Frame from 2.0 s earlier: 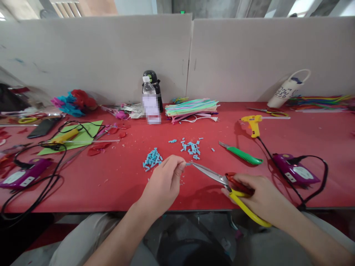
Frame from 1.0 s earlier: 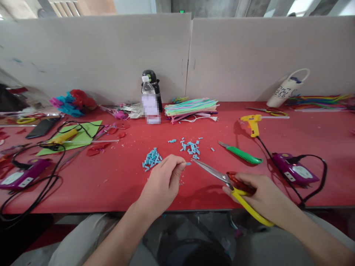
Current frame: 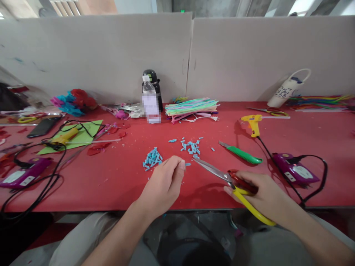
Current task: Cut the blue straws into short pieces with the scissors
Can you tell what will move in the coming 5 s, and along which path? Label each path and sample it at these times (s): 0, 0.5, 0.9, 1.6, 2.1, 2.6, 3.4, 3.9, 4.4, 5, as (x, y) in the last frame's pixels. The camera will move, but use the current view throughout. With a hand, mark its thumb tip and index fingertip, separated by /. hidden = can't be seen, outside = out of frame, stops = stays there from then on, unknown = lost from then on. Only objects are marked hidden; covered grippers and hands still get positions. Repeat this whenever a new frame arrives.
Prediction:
scissors with yellow and red handles: (230, 180) (227, 182) (227, 182) (227, 182) (227, 183) (229, 178) (231, 173) stops
short blue straw piece: hidden hidden hidden hidden hidden hidden hidden hidden (193, 149) (182, 157)
left hand: (183, 164)/(179, 177) (184, 163)/(179, 178) (183, 164)/(180, 178) (183, 162)/(177, 178) (183, 163)/(177, 179) (180, 162)/(174, 176) (192, 156)/(195, 155) (191, 155)/(194, 157) (191, 152)/(193, 154) (179, 159)/(182, 160)
right hand: (226, 188)/(240, 192) (229, 192)/(238, 195) (228, 192)/(237, 195) (229, 192)/(238, 195) (232, 193)/(239, 196) (228, 188)/(240, 191) (230, 184)/(241, 186) stops

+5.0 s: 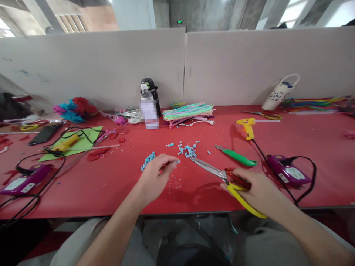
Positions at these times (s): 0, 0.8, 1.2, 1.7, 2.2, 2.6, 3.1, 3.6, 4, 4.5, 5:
scissors with yellow and red handles: (225, 176) (222, 182) stops
short blue straw piece: (179, 161) (181, 165) (184, 168) stops
left hand: (175, 163)/(179, 164) (177, 162)/(174, 177) (180, 164)/(177, 180) (180, 166)/(178, 180) (180, 165)/(177, 181) (181, 164)/(181, 178) (179, 164)/(174, 180) (180, 164)/(176, 181) (180, 164)/(174, 181) stops
right hand: (225, 187)/(237, 188) (219, 191)/(228, 187) (222, 192)/(227, 189) (222, 192)/(232, 193) (225, 193)/(232, 193) (227, 193)/(230, 193) (224, 192)/(232, 193) (227, 193)/(230, 193) (223, 192)/(231, 194) stops

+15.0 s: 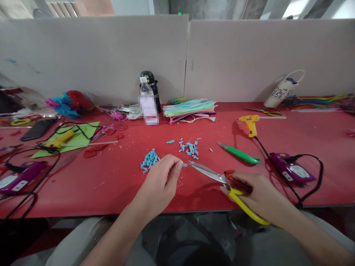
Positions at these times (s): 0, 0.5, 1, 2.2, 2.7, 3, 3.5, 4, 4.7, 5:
scissors with yellow and red handles: (226, 180) (224, 183) (225, 180) (226, 174) (226, 175) (224, 174) (217, 171) (218, 174) (221, 173) (223, 173)
short blue straw piece: hidden hidden hidden hidden (182, 147) (175, 155) (177, 160) (181, 163) stops
left hand: (181, 164)/(178, 175) (181, 165)/(180, 175) (182, 166)/(179, 176) (178, 150)/(178, 153) (179, 148)/(180, 149) (175, 158)/(176, 157) (175, 161)/(173, 165) (175, 164)/(177, 166) stops
right hand: (228, 191)/(238, 193) (229, 194)/(236, 196) (226, 190)/(239, 194) (225, 183)/(238, 187) (227, 184)/(235, 185) (222, 182)/(235, 184) (215, 181)/(230, 180) (220, 183)/(232, 183) (224, 183)/(234, 183) (224, 183)/(231, 181)

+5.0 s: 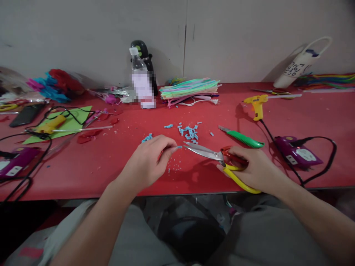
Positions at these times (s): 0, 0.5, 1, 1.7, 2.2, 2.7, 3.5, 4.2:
right hand: (223, 167)/(231, 165) (226, 169)/(232, 168) (223, 168)/(232, 168) (224, 169)/(236, 169) (225, 169)/(232, 167) (227, 169)/(233, 169) (224, 170)/(235, 171) (223, 168)/(231, 169)

